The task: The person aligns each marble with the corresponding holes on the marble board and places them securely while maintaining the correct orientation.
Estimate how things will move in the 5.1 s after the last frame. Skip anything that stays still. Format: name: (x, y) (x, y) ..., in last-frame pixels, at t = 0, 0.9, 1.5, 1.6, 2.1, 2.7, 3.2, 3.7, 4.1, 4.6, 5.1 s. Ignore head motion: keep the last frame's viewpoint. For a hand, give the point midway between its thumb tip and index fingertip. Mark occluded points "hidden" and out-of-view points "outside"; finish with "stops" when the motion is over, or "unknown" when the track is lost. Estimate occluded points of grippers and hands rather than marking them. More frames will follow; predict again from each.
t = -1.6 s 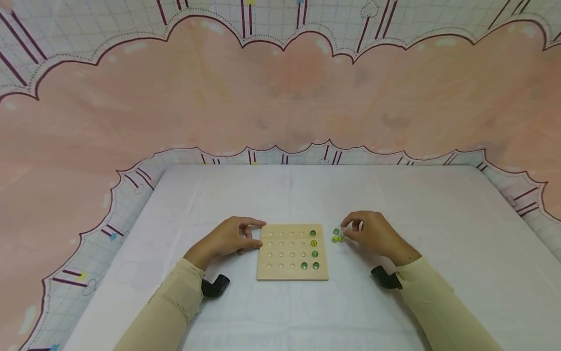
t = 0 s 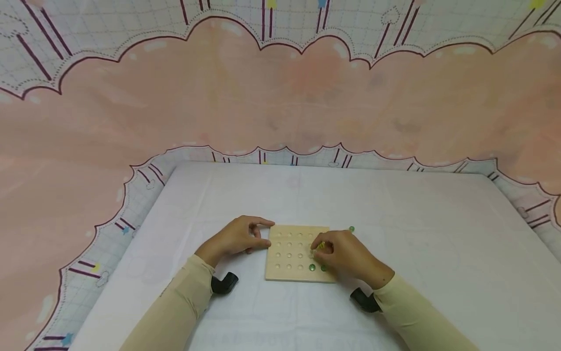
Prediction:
green glass marble: (352, 229) (352, 229) hidden hidden hidden (353, 230) (352, 229) (344, 228) (330, 231) (313, 240) (310, 245)
right hand: (308, 255) (306, 256) (332, 231) (336, 229) (344, 226) (347, 230) (346, 230) (338, 229) (323, 234) (307, 244) (305, 248)

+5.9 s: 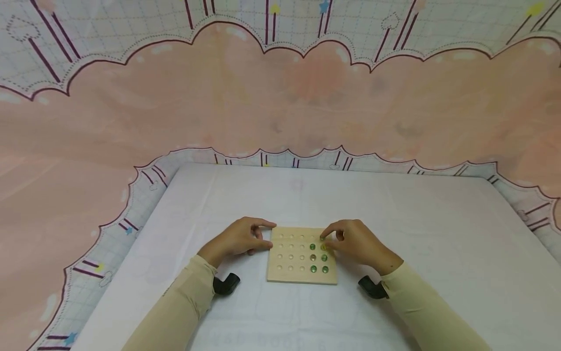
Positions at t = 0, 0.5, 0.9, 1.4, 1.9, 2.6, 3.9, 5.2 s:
green glass marble: (346, 236) (346, 236) (346, 236) (346, 235) (346, 236) (346, 237) (314, 236) (313, 237)
right hand: (318, 243) (338, 241) (343, 238) (341, 234) (339, 237) (339, 238) (309, 238) (333, 239)

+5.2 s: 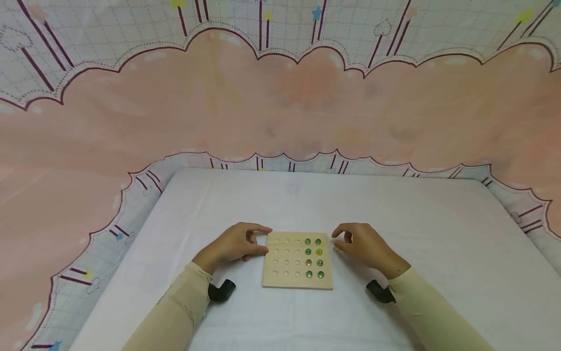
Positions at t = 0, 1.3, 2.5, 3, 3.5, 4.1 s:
yellow glass marble: hidden (343, 246) (302, 237) (299, 239) stops
right hand: (327, 243) (339, 245) (296, 239) (293, 241) (291, 241) (315, 242)

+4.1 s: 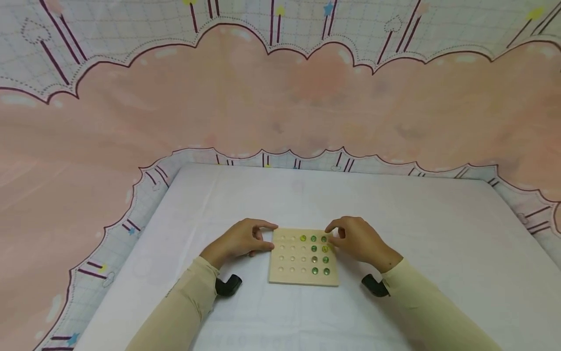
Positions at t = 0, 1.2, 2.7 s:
yellow-green glass marble: hidden (342, 241) (306, 239)
right hand: (321, 238) (336, 243) (301, 243)

